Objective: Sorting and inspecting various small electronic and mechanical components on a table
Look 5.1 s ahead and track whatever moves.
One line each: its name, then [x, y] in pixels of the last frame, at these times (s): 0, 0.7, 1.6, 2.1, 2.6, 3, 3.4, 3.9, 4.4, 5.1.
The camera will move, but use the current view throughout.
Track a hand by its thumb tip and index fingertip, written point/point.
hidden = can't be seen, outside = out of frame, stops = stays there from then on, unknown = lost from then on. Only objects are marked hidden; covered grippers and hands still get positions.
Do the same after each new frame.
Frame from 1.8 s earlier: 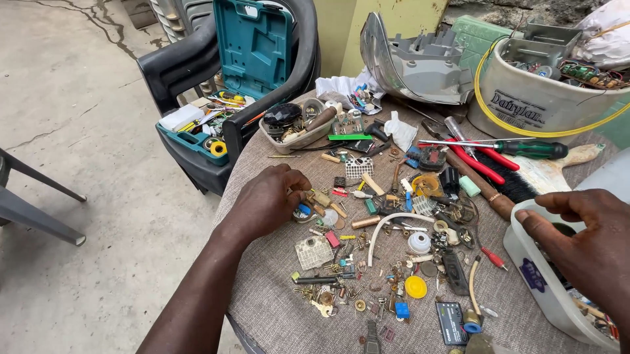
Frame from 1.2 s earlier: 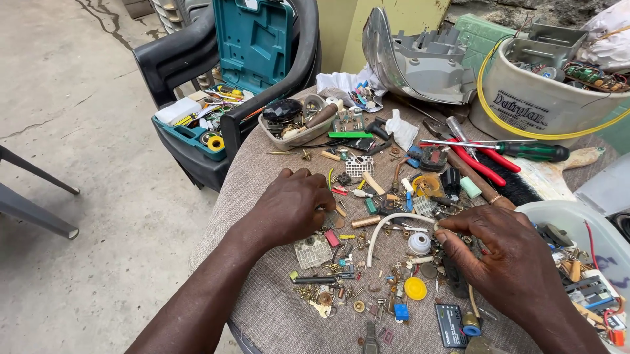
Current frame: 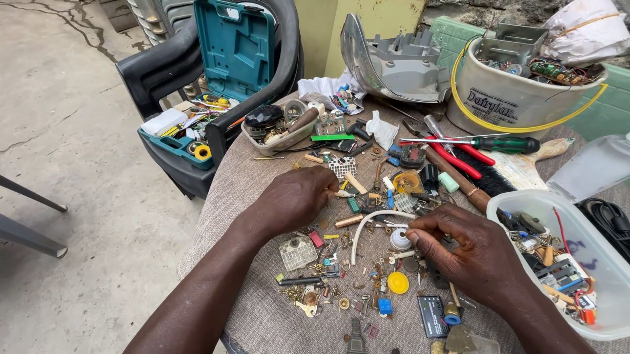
short wooden dowels: hidden [453, 223] [459, 231] [462, 235] [450, 233] [441, 232] [432, 231] hidden hidden hidden
small red component: hidden hidden [401, 223] [451, 221] [445, 227] [437, 224] [428, 221] [414, 233] [468, 227] [556, 217]
left hand: [325, 191]/[330, 195] [352, 159]/[365, 146] [395, 230]/[394, 222] [347, 217]/[347, 215] [335, 217]/[343, 222] [337, 224]/[345, 226] [340, 230]/[342, 233] [340, 221]/[349, 231] [340, 240]/[342, 244] [474, 253]/[485, 257]
right hand: [413, 235]/[410, 233] [460, 199]/[436, 217] [423, 215]/[393, 219] [452, 202]/[443, 224] [426, 225]/[409, 223] [388, 226]/[391, 221] [408, 230]/[406, 228] [387, 235]/[392, 242] [377, 237]/[374, 242] [525, 220]/[526, 231]

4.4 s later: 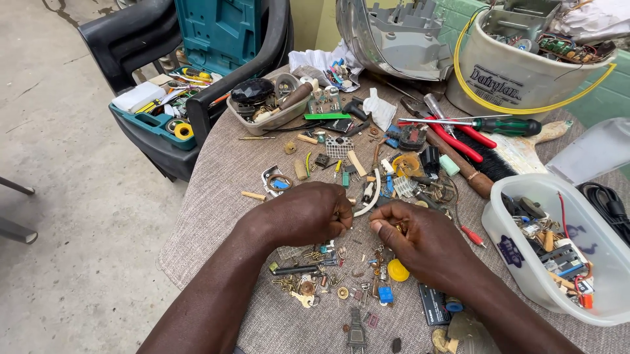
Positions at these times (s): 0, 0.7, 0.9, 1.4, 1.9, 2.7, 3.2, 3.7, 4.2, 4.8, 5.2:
bunch of brass screws: [285, 282] [285, 282] [285, 282] [285, 282] [290, 273] [298, 259] [335, 263] [379, 243] [386, 245] [381, 254] [377, 255]
small red component: [472, 214] [564, 204] hidden hidden hidden hidden hidden hidden hidden hidden hidden
left hand: [336, 228]/[338, 232] [483, 243]/[494, 247] [543, 241]/[557, 253] [316, 249]/[324, 248] [300, 289]/[296, 285] [280, 258]/[293, 237] [337, 277]/[340, 249] [358, 241]/[389, 229] [297, 266]/[337, 261] [338, 248]/[344, 251] [371, 244]/[377, 234]
right hand: [375, 225]/[372, 229] [531, 207]/[530, 219] [570, 219]/[545, 215] [429, 240]/[422, 230] [341, 294]/[342, 295] [383, 247]/[373, 241] [373, 257]/[365, 248] [386, 208]/[347, 221] [380, 218]/[366, 235] [373, 229]/[352, 238] [384, 209]/[347, 240]

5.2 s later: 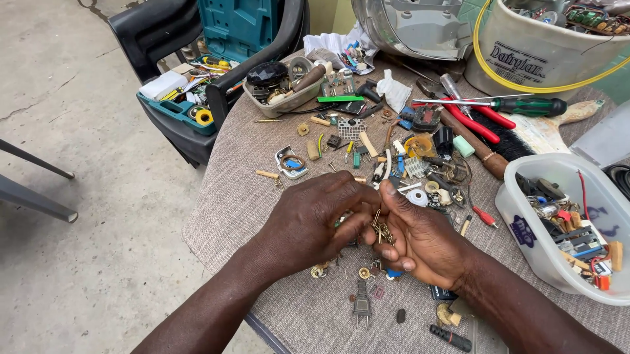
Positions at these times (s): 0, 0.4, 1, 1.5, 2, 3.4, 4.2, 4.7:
bunch of brass screws: [382, 229] [386, 226] [393, 221] [399, 217] [397, 237] [409, 209] hidden hidden
left hand: [371, 213]/[376, 202] [330, 229]/[333, 227] [359, 216]/[361, 218] [344, 214]/[357, 205] [357, 230]/[352, 233] [346, 185]/[364, 180] [296, 232]/[292, 233] [299, 221]/[293, 223]
right hand: [387, 183]/[351, 213] [375, 203]/[363, 220] [361, 222]/[351, 229] [395, 186]/[372, 200] [379, 213]/[363, 216] [400, 178]/[381, 191] [333, 286]/[323, 273] [388, 217]/[383, 231]

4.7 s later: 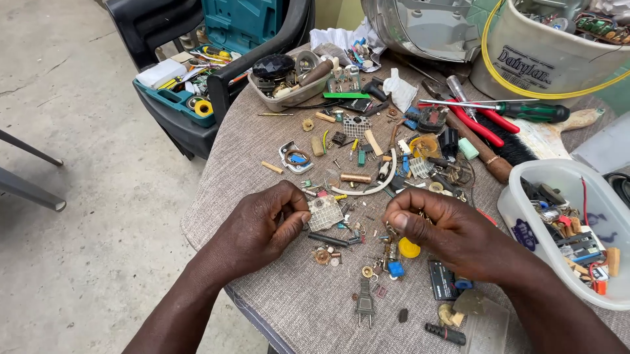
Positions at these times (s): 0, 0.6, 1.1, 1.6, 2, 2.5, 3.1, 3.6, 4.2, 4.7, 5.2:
flat black phone battery: [443, 280] [443, 280] [443, 280] [460, 261] [508, 239] [561, 215] stops
blue square plastic part: [396, 268] [396, 268] [396, 268] [396, 268] [396, 268] [396, 268] [399, 255] [397, 256] [394, 256] [393, 256] [390, 291]
left hand: [306, 217]/[301, 218] [562, 234]/[597, 231] [416, 149]/[431, 147] [367, 112]/[381, 100] [365, 110]/[378, 95] [367, 116]/[382, 101] stops
right hand: [397, 216]/[391, 229] [592, 192]/[597, 225] [479, 249]/[476, 235] [460, 268]/[486, 263] [555, 198]/[565, 191] [384, 250]/[375, 247] [377, 270]/[378, 257] [367, 249]/[372, 246] [408, 208]/[407, 226] [396, 264]/[398, 252] [586, 167]/[578, 172]

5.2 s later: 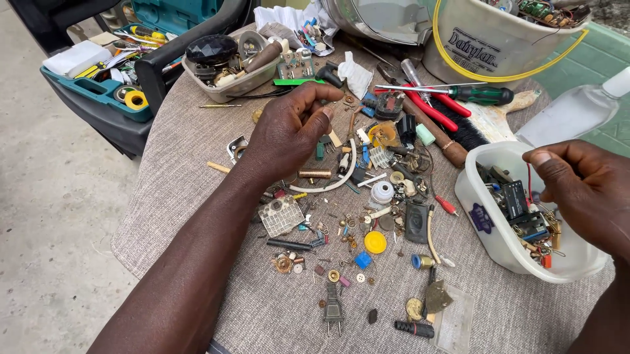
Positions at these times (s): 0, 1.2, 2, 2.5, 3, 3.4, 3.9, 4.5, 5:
black trimmer blade head: hidden hidden [384, 212] [378, 213] [388, 211] [395, 182] [415, 171] [418, 172] hidden
left hand: [329, 109]/[341, 96] [333, 116]/[351, 104] [337, 125]/[355, 115] [340, 128]/[357, 119] [344, 130]/[359, 120] [348, 132]/[363, 123] [339, 126]/[355, 119] [339, 127]/[353, 118] [342, 135]/[352, 121]
right hand: [537, 153]/[529, 158] [409, 199]/[399, 180] [406, 190]/[396, 185] [382, 217]/[380, 214] [383, 213]/[384, 205] [415, 182]/[387, 164] [430, 167]/[405, 148] [406, 177]/[398, 155] [542, 135]/[530, 125]

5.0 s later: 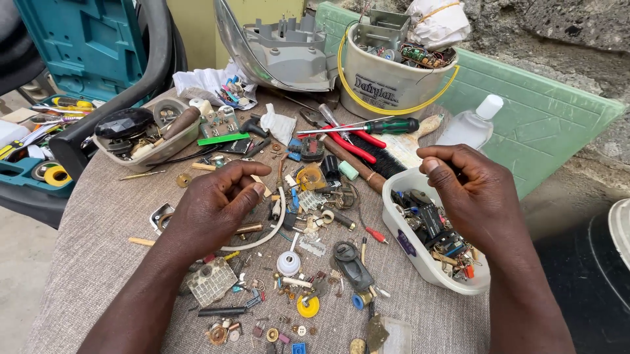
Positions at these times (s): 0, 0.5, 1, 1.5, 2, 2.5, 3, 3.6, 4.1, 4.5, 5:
black trimmer blade head: hidden hidden hidden [398, 221] [389, 211] [382, 212] [375, 214] hidden hidden hidden hidden
black plastic trimmer housing: hidden hidden [436, 214] [358, 232] [331, 217] [333, 225] [334, 222] [452, 168] [441, 191] [412, 197] [412, 197]
left hand: [260, 188]/[269, 172] [261, 189]/[271, 173] [289, 205]/[299, 189] [360, 261]/[358, 205] [322, 235]/[331, 197] [322, 236]/[338, 203] [321, 234]/[338, 202] [349, 248]/[351, 189] [331, 231]/[330, 177] [277, 181]/[276, 145] [270, 177]/[270, 145]
right hand: [426, 163]/[418, 154] [422, 236]/[429, 252] [453, 204]/[459, 224] [370, 220]/[378, 240] [390, 213]/[368, 202] [388, 225]/[382, 204] [376, 221]/[353, 215] [472, 164]/[429, 174] [430, 201]/[424, 199] [422, 198]/[423, 188] [335, 250]/[338, 240]

